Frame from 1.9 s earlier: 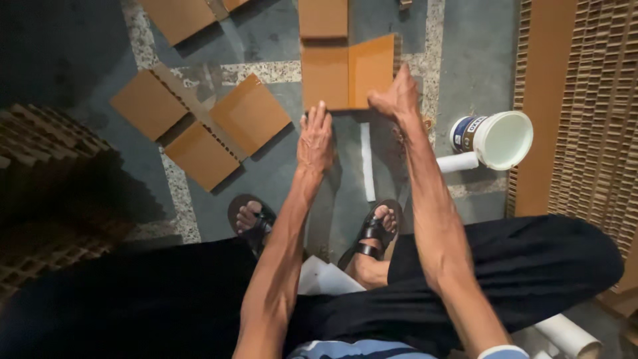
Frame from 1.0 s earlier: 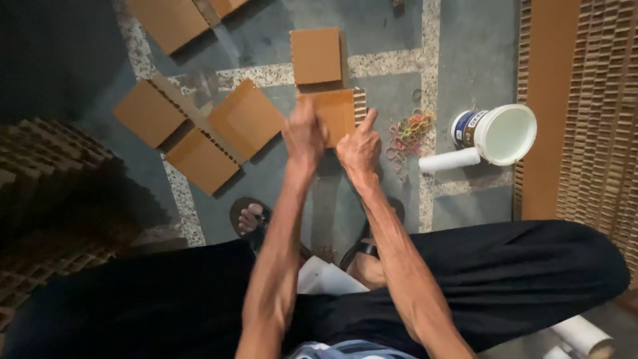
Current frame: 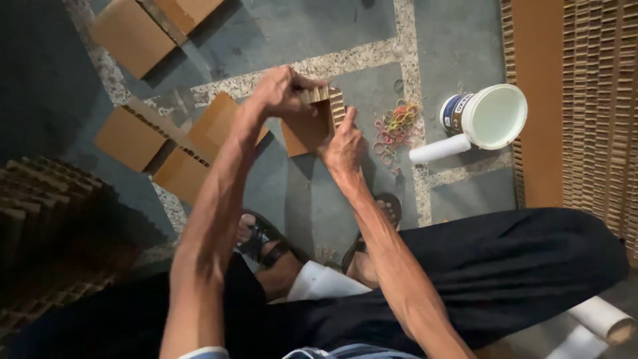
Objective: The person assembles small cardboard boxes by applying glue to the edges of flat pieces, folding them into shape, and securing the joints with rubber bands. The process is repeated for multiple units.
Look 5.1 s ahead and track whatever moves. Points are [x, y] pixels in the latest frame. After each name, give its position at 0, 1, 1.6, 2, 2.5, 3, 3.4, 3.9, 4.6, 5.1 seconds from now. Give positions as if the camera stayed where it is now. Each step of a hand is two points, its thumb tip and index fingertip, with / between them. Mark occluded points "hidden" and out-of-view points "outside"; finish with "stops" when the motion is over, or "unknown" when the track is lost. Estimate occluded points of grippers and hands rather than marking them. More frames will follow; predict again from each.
left hand: [309, 109]/[320, 84] [328, 101]/[328, 77] [334, 108]/[331, 84] [334, 106]/[332, 82] [328, 105]/[328, 82] [320, 98]/[331, 81] [329, 107]/[330, 81] [330, 102]/[330, 78] [328, 107]/[330, 78] [326, 106]/[331, 83]
right hand: [315, 134]/[351, 103] [328, 125]/[347, 104] [404, 78]/[403, 69] [398, 78]/[400, 74] [349, 106]/[346, 105] [344, 107]/[341, 108] [346, 106]/[345, 107] [345, 107]/[345, 105] [356, 107]/[355, 90] [348, 113]/[364, 88]

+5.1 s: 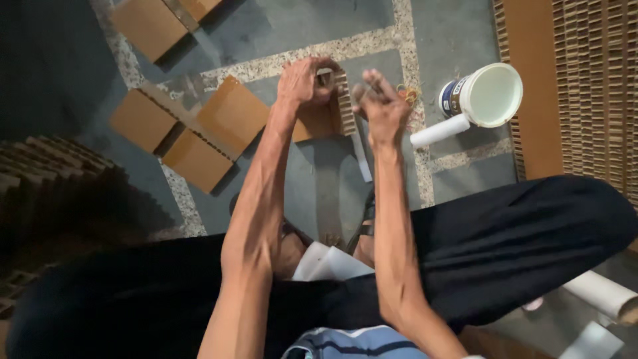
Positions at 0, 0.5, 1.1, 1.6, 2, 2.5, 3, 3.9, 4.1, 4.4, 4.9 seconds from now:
yellow rubber band: [347, 92] [337, 83] hidden hidden hidden hidden hidden hidden hidden hidden hidden
left hand: [331, 93]/[336, 71] [331, 95]/[330, 75] [317, 98]/[301, 67] [254, 96]/[257, 90] [254, 100]/[253, 92] [287, 110]/[277, 92] [284, 112]/[272, 102] [346, 101]/[337, 101] stops
right hand: [351, 96]/[368, 73] [339, 112]/[344, 59] [329, 102]/[333, 68] [318, 116]/[329, 73] [321, 115]/[333, 72] [322, 115]/[334, 72] [321, 114]/[333, 71] [347, 122]/[363, 109] [362, 120]/[356, 110] [366, 120]/[356, 111] [354, 127]/[356, 114]

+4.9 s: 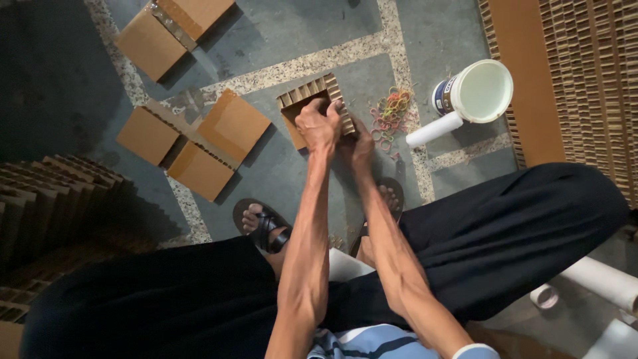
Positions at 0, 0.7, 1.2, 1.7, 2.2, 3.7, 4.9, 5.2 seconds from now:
folding honeycomb cardboard corner piece: [314, 107] [317, 93] [302, 134] [291, 195] [285, 213] [294, 215] [309, 230] [313, 231]
white foam strip: hidden [355, 130] [368, 126] [314, 212] [354, 266] [390, 329] [377, 319] [381, 307]
yellow rubber band: hidden hidden [303, 124] [298, 194] [297, 215] [315, 229] [325, 249] [330, 245]
left hand: [335, 102]/[325, 100] [318, 117]/[300, 110] [232, 142]/[258, 126] [239, 196]/[255, 178] [235, 213]/[249, 193] [249, 222]/[251, 200] [270, 229]/[273, 213] [278, 227]/[279, 210]
right hand: [346, 128]/[348, 116] [351, 140]/[362, 125] [364, 112]/[375, 107] [326, 210]/[327, 186] [339, 236]/[335, 220] [346, 272]/[341, 261] [350, 248]/[353, 235] [356, 235]/[355, 217]

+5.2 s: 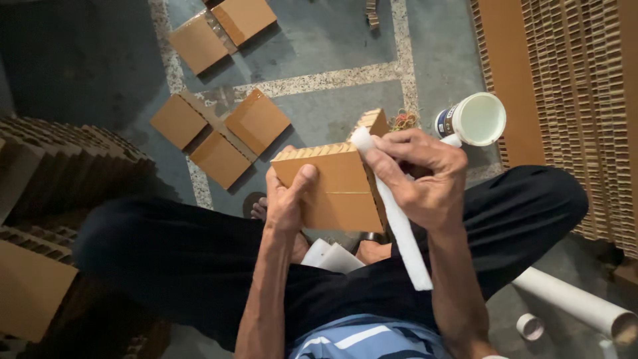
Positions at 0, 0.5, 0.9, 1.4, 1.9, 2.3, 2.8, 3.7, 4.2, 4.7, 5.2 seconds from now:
folding honeycomb cardboard corner piece: [336, 179] [335, 172] [332, 169] [332, 164] [338, 164] [340, 166] [346, 173] [345, 183] [344, 182] [341, 182] [338, 179]
white foam strip: [395, 211] [400, 238] [396, 239] [427, 247] [403, 282] [407, 286] [405, 277] [405, 254] [404, 252] [406, 259] [409, 263]
yellow rubber band: [349, 192] [347, 189] [345, 186] [334, 180] [345, 183] [346, 186] [358, 193] [360, 203] [362, 207] [360, 205] [358, 204]
left hand: [310, 167]/[308, 163] [302, 165]/[306, 158] [299, 163]/[304, 154] [276, 156]/[294, 142] [288, 159]/[302, 145] [288, 165]/[301, 152] [296, 169]/[306, 154] [307, 177]/[306, 172] [313, 182]/[304, 175] [308, 177]/[302, 172] [306, 178]/[300, 171]
right hand: [377, 162]/[377, 150] [374, 171]/[375, 160] [368, 171]/[370, 160] [405, 188]/[404, 175] [374, 214]/[373, 199] [378, 217]/[376, 201] [384, 209]/[385, 196] [384, 184]/[388, 166] [388, 183]/[390, 169] [385, 187]/[387, 173] [383, 186]/[382, 173]

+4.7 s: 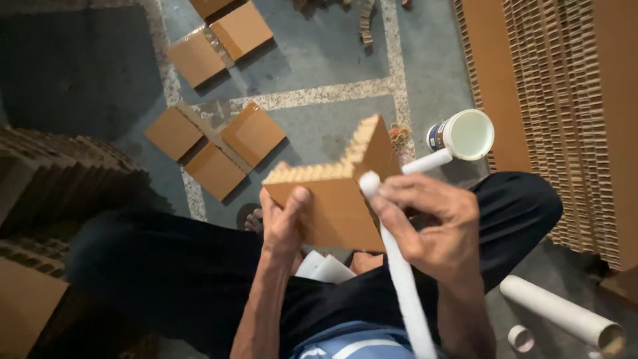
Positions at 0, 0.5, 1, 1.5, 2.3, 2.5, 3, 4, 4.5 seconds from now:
folding honeycomb cardboard corner piece: [336, 192] [333, 190] [331, 190] [332, 178] [332, 184] [330, 187] [322, 179] [333, 196] [319, 183]
white foam strip: [399, 267] [402, 271] [392, 246] [397, 224] [428, 218] [445, 209] [435, 172] [423, 205] [416, 213]
yellow rubber band: [355, 215] [352, 214] [352, 214] [337, 211] [330, 230] [328, 239] [314, 224] [379, 209] [364, 189]
left hand: [304, 188]/[298, 184] [302, 189]/[296, 182] [300, 187]/[297, 178] [269, 174]/[285, 155] [263, 185]/[278, 163] [255, 187]/[278, 173] [246, 179]/[265, 152] [278, 214]/[278, 193] [270, 207]/[262, 187]
right hand: [378, 197]/[379, 184] [376, 196]/[375, 184] [369, 175]/[369, 161] [410, 224]/[407, 208] [385, 254]/[365, 243] [408, 227]/[387, 219] [430, 172]/[432, 160] [379, 235]/[419, 141] [416, 183]/[410, 150]

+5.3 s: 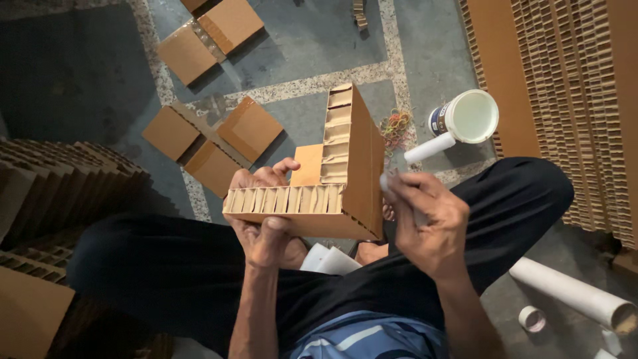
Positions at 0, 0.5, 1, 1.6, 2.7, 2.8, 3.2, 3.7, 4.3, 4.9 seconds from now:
folding honeycomb cardboard corner piece: [321, 177] [328, 178] [345, 180] [341, 179] [360, 198] [359, 198] [360, 198] [341, 175] [307, 109] hidden
white foam strip: [401, 197] [408, 238] [420, 245] [441, 218] [407, 214] [405, 213] [398, 203] [501, 208] [347, 173] [545, 67]
yellow rubber band: [372, 179] [384, 182] [396, 185] [387, 227] [378, 245] [377, 245] [381, 245] [383, 219] [315, 100] hidden
left hand: [277, 218]/[269, 195] [285, 216]/[282, 194] [302, 214]/[289, 192] [299, 210]/[288, 193] [326, 222]/[309, 209] [326, 223]/[309, 210] [327, 223]/[310, 209] [285, 198]/[278, 174] [296, 128]/[304, 127] [273, 145]/[255, 123]
right hand: [395, 191]/[392, 177] [400, 233]/[393, 219] [407, 233]/[411, 220] [436, 224]/[441, 211] [406, 215]/[413, 208] [406, 215]/[412, 207] [403, 206]/[412, 192] [512, 215]/[533, 190] [322, 171]/[347, 144] [482, 91]/[487, 75]

